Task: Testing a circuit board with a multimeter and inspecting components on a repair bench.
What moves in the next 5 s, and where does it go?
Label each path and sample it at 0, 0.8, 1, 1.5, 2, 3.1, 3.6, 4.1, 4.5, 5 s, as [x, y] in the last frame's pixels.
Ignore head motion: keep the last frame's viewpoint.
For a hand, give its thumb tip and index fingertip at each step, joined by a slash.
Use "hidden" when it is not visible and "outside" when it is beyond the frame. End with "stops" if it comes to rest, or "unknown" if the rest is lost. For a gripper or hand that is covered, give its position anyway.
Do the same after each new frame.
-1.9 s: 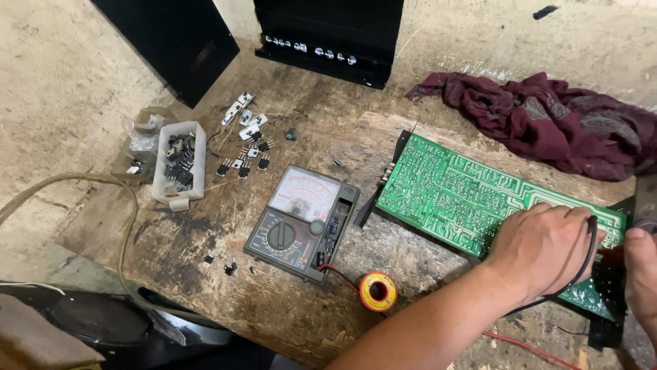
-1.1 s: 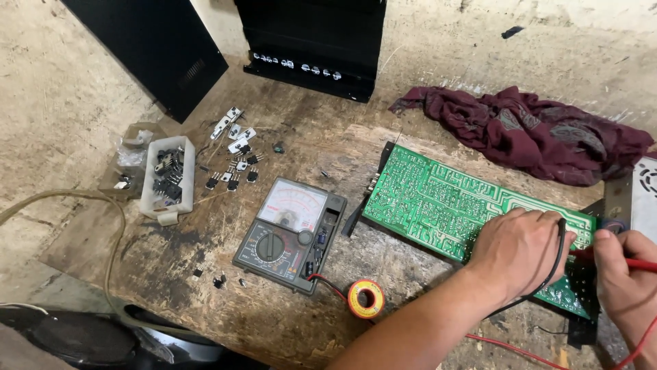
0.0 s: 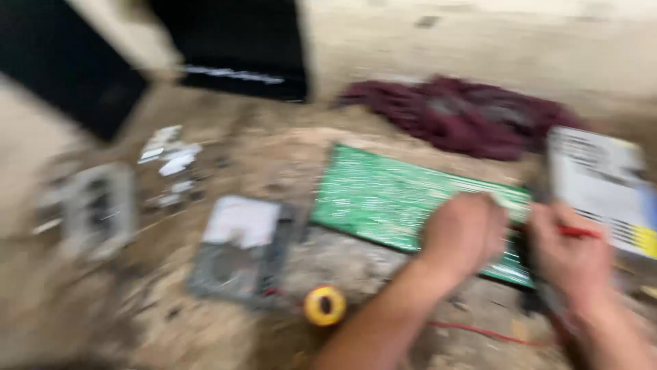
red multimeter probe: [573, 231] [526, 224] [524, 227] [563, 240] [534, 249] [528, 249] stops
black multimeter probe: [492, 202] [494, 201] [494, 204] [472, 183] [450, 218] [449, 222] [454, 221] stops
yellow and orange solder spool: [324, 306] [324, 306] [324, 306] [324, 306] [303, 301] stops
left hand: [496, 225]/[490, 231] [504, 211]/[493, 209] [505, 212]/[492, 226] [499, 184]/[490, 189] [472, 226]/[466, 222] [469, 230]/[463, 228] [466, 230]/[457, 230] stops
right hand: [540, 210]/[557, 243] [541, 201]/[529, 210] [536, 204]/[519, 198] [535, 212]/[531, 228] [502, 236]/[499, 240] [495, 235]/[496, 242] [496, 239]/[494, 240] stops

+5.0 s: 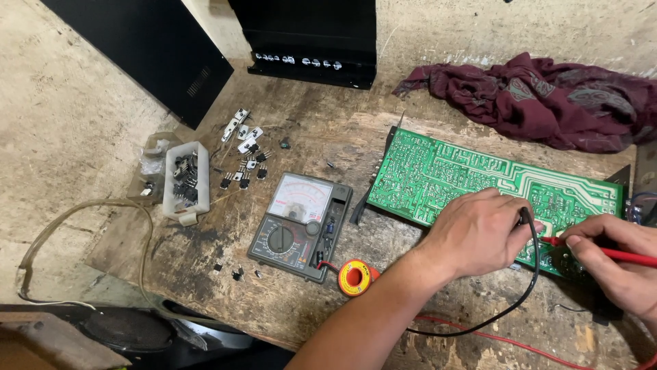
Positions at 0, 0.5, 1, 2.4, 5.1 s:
red multimeter probe: [611, 253] [613, 253] [614, 253] [637, 223] outside
black multimeter probe: [524, 214] [524, 214] [526, 215] [514, 191] [416, 186]
left hand: [532, 224]/[526, 222] [532, 224]/[527, 219] [536, 225]/[528, 216] [532, 197]/[527, 187] [506, 189]/[509, 182]
right hand: [571, 237]/[566, 239] [571, 236]/[568, 240] [573, 235]/[569, 241] [608, 205]/[590, 196] outside

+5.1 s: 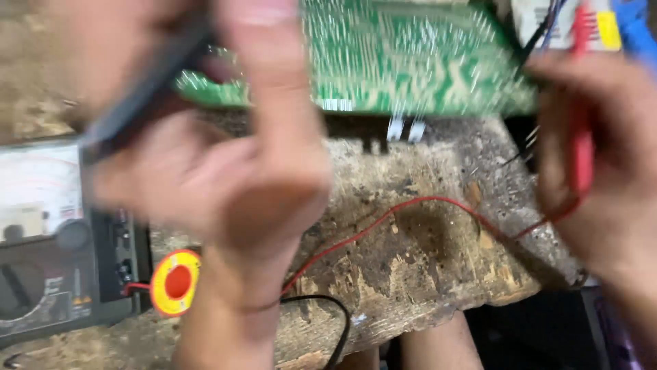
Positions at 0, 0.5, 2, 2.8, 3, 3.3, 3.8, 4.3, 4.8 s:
red multimeter probe: [581, 113] [540, 131] [484, 89] [488, 107] [484, 94] [480, 93] [477, 91] [475, 103] [466, 101]
black multimeter probe: [154, 82] [349, 64] [366, 70] [376, 85] [362, 77] [365, 76] [364, 76] [371, 86] [374, 83]
left hand: [343, 21]/[344, 5] [376, 59]/[371, 53] [392, 64]/[389, 66] [387, 80]/[390, 78] [389, 70]/[384, 66] [390, 71]/[389, 67] [392, 68]/[389, 66] [388, 78]/[391, 74] [388, 82]/[385, 72]
right hand: [544, 95]/[546, 63] [492, 141]/[508, 106] [450, 74]/[435, 76] [439, 96]/[430, 95] [442, 79]/[431, 73] [448, 76]/[434, 73] [442, 79]/[433, 75] [432, 101]/[429, 95] [435, 93]/[426, 85]

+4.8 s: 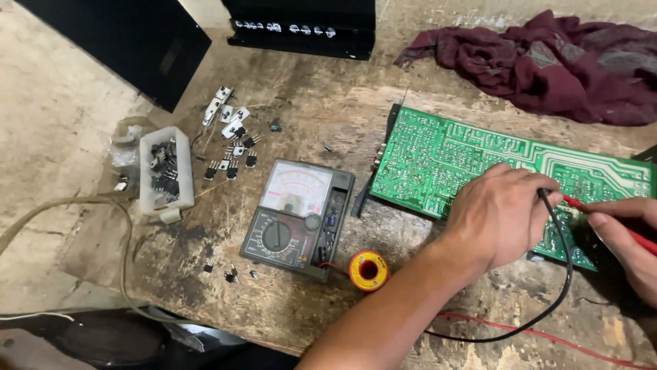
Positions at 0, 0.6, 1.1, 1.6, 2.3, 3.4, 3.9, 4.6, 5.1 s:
red multimeter probe: [628, 232] [628, 231] [635, 239] outside outside outside outside [630, 197] [632, 197]
black multimeter probe: [542, 193] [545, 192] [542, 196] [542, 183] [598, 170] [601, 191] [596, 192] [593, 199] [597, 199]
left hand: [556, 198]/[553, 188] [555, 199]/[557, 189] [556, 198]/[555, 192] [565, 189]/[563, 182] [641, 174]/[629, 164] [625, 197]/[622, 192] [619, 196]/[618, 190] [610, 206]/[608, 195] [612, 206]/[609, 197]
right hand: [595, 215]/[588, 206] [596, 216]/[591, 204] [592, 219]/[585, 215] outside outside outside outside/[651, 199] [650, 192]/[625, 198] [653, 191]/[628, 196]

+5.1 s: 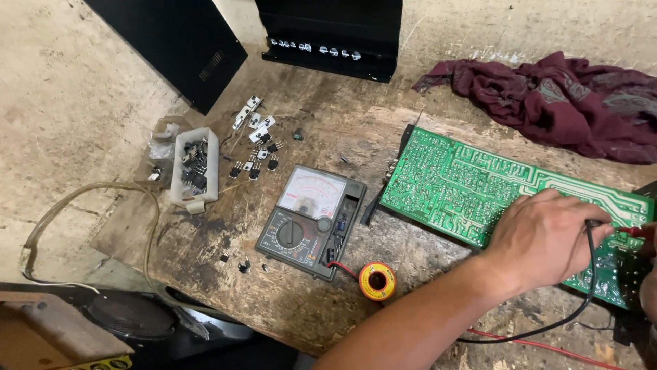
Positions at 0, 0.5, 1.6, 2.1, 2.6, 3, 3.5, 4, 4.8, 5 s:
red multimeter probe: [639, 231] [638, 233] outside outside outside [632, 238] stops
left hand: [606, 230]/[606, 223] [605, 231]/[604, 221] [616, 225]/[615, 222] [617, 225]/[613, 225] [624, 230]/[609, 235] [611, 234]/[604, 233] stops
right hand: outside/[634, 230] outside/[638, 231] outside/[654, 238] outside/[648, 235] outside outside/[631, 241] stops

